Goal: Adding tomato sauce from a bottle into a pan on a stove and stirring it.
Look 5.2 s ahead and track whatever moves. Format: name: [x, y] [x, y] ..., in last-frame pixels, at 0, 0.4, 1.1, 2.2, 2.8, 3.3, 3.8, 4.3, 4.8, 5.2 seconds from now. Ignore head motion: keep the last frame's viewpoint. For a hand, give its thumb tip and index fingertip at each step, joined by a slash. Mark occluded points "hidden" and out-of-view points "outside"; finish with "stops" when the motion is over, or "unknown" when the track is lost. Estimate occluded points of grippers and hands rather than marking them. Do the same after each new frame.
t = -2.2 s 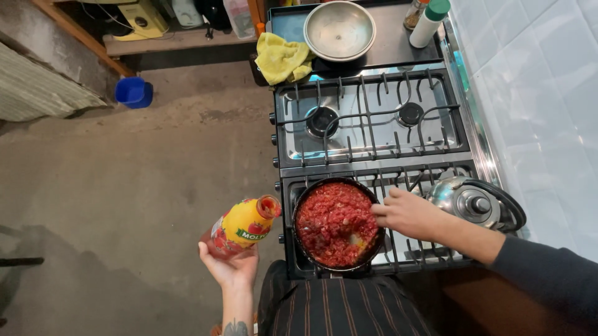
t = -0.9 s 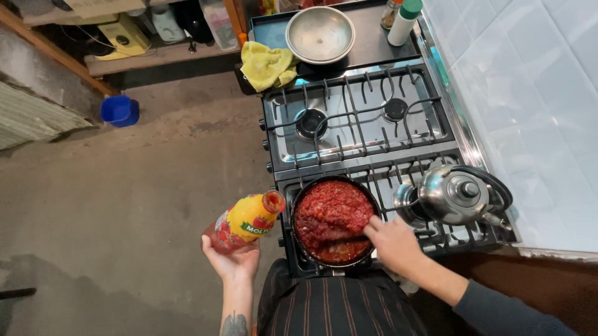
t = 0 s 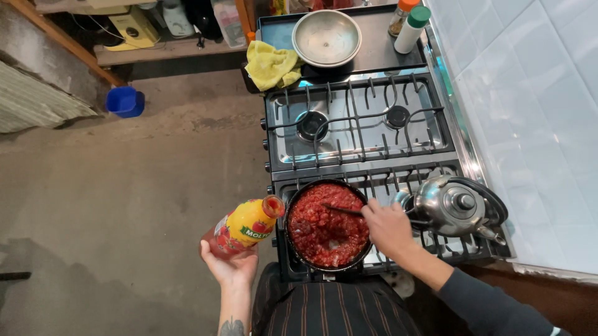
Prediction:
black plastic spatula: [349, 212] [350, 223] [342, 220] [332, 194] [341, 217] [316, 239] [317, 240] [338, 227] [345, 220] [353, 223]
right hand: [375, 223]/[369, 214] [379, 229]/[371, 222] [368, 228]/[362, 220] [353, 195]/[343, 192] [365, 223]/[360, 215] [338, 255]/[339, 242] [342, 259]/[341, 244] [372, 236]/[359, 224] [376, 216]/[368, 215] [372, 224]/[370, 221]

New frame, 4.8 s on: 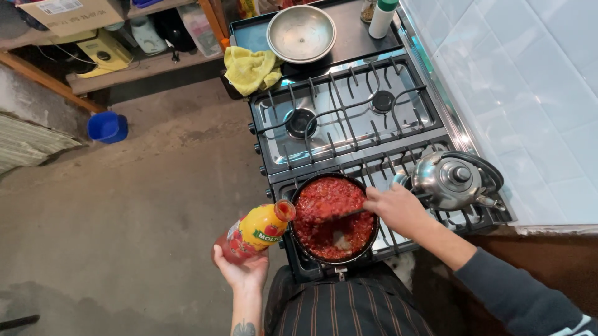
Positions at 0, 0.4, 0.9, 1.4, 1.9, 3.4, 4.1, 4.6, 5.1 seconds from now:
black plastic spatula: [348, 214] [356, 216] [354, 227] [358, 200] [371, 200] [348, 228] [354, 215] [362, 231] [357, 233]
left hand: [214, 244]/[237, 225] [213, 245]/[236, 225] [213, 246]/[235, 228] [213, 246]/[237, 226] [215, 245]/[236, 230] [212, 250]/[235, 232] [208, 256]/[231, 238] stops
right hand: [379, 208]/[371, 207] [375, 215]/[373, 213] [378, 230]/[375, 225] [382, 214]/[378, 209] [383, 220]/[383, 215] [371, 252]/[370, 239] [381, 223]/[375, 218] [384, 230]/[376, 226] [389, 215]/[371, 221]

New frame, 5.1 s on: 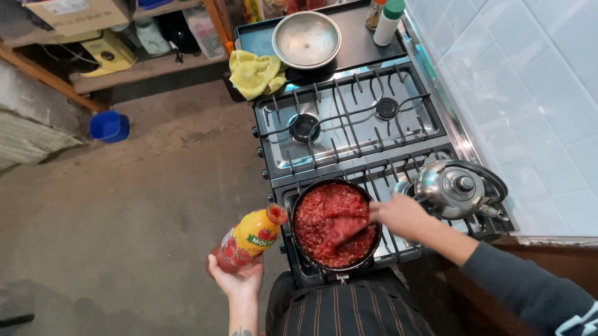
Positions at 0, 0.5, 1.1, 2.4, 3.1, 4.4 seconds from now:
black plastic spatula: [357, 233] [368, 222] [354, 201] [337, 245] [355, 223] [353, 227]
right hand: [389, 215]/[371, 221] [374, 203]/[382, 201] [368, 186]/[372, 187] [367, 253]/[362, 243] [387, 236]/[383, 226] [382, 240]/[376, 229]

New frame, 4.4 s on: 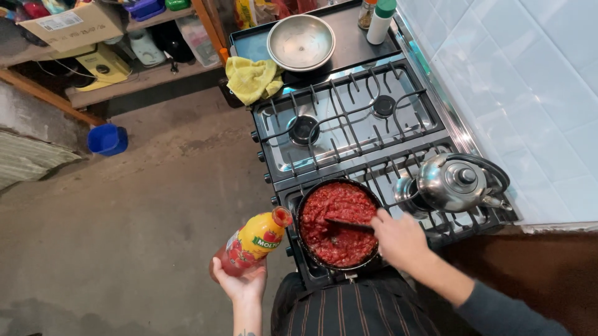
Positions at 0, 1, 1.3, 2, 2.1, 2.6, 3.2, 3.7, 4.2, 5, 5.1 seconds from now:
tomato sauce bottle with yellow label: [250, 243] [250, 239] [250, 239] [248, 241] [247, 242] [245, 244] [246, 245] [246, 240] [247, 241] [293, 219] [293, 219]
black plastic spatula: [355, 226] [348, 227] [333, 244] [340, 189] [336, 186] [358, 231] [351, 219] [351, 228] [362, 214] [391, 227] [391, 227]
left hand: [213, 257]/[234, 239] [213, 256]/[232, 241] [212, 255]/[234, 242] [210, 257]/[230, 241] [210, 256]/[231, 243] [208, 260]/[229, 245] [207, 258]/[229, 242] [207, 253]/[229, 239] [209, 245]/[221, 229] [317, 243]/[290, 200] [319, 242]/[286, 194]
right hand: [384, 239]/[379, 227] [376, 223]/[367, 219] [361, 251]/[361, 239] [365, 191]/[360, 189] [355, 182]/[353, 181] [377, 218]/[367, 220] [375, 214]/[368, 210] [375, 231]/[371, 225] [375, 223]/[382, 210] [346, 188]/[325, 153] [349, 185]/[332, 147]

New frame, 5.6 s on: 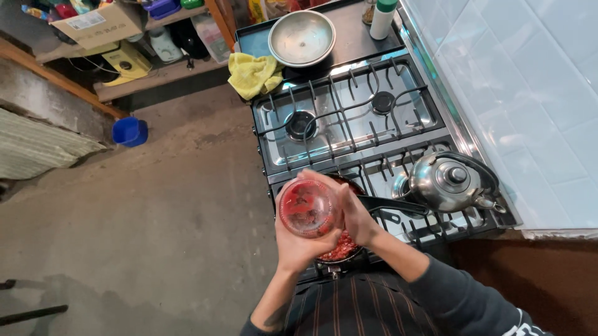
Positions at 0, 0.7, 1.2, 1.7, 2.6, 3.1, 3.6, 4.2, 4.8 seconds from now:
tomato sauce bottle with yellow label: [309, 209] [305, 210] [311, 210] [322, 211] [329, 212] [319, 205] [317, 210] [315, 206] [304, 208]
left hand: [338, 230]/[298, 182] [336, 231]/[291, 184] [342, 232]/[299, 183] [355, 229]/[306, 189] [359, 234]/[308, 182] [345, 228]/[303, 176] [346, 232]/[302, 175] [342, 231]/[302, 172] [335, 233]/[291, 176]
right hand: [349, 190]/[306, 172] [363, 166]/[320, 150] [347, 184]/[302, 174] [350, 188]/[309, 183] [372, 180]/[317, 166] [366, 171]/[314, 157] [381, 168]/[323, 150] [355, 182]/[302, 159] [343, 188]/[294, 167]

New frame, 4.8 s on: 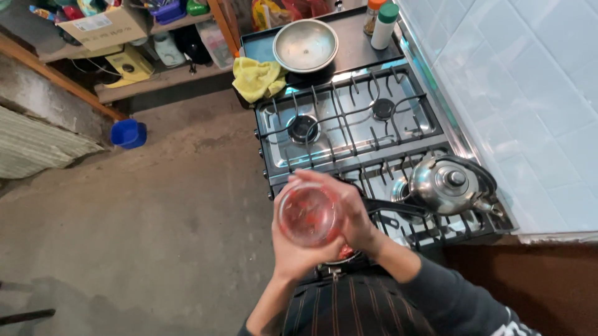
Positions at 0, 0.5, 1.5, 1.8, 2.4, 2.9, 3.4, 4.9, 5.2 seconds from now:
tomato sauce bottle with yellow label: [310, 215] [303, 205] [297, 203] [297, 204] [296, 204] [290, 202] [290, 198] [234, 231] [237, 235]
black plastic spatula: [381, 204] [381, 204] [381, 204] [381, 204] [381, 204] [381, 204] [381, 204] [357, 202] [347, 220]
left hand: [341, 240]/[297, 182] [333, 227]/[291, 176] [329, 228]/[293, 179] [327, 226]/[284, 179] [328, 223]/[283, 179] [320, 219]/[288, 188] [325, 218]/[290, 184] [187, 249]/[204, 227] [192, 254]/[211, 232]
right hand: [351, 195]/[300, 173] [343, 185]/[299, 167] [339, 187]/[295, 173] [338, 183]/[300, 168] [339, 187]/[300, 171] [348, 175]/[302, 158] [332, 184]/[290, 169] [379, 210]/[380, 203] [382, 226]/[370, 217]

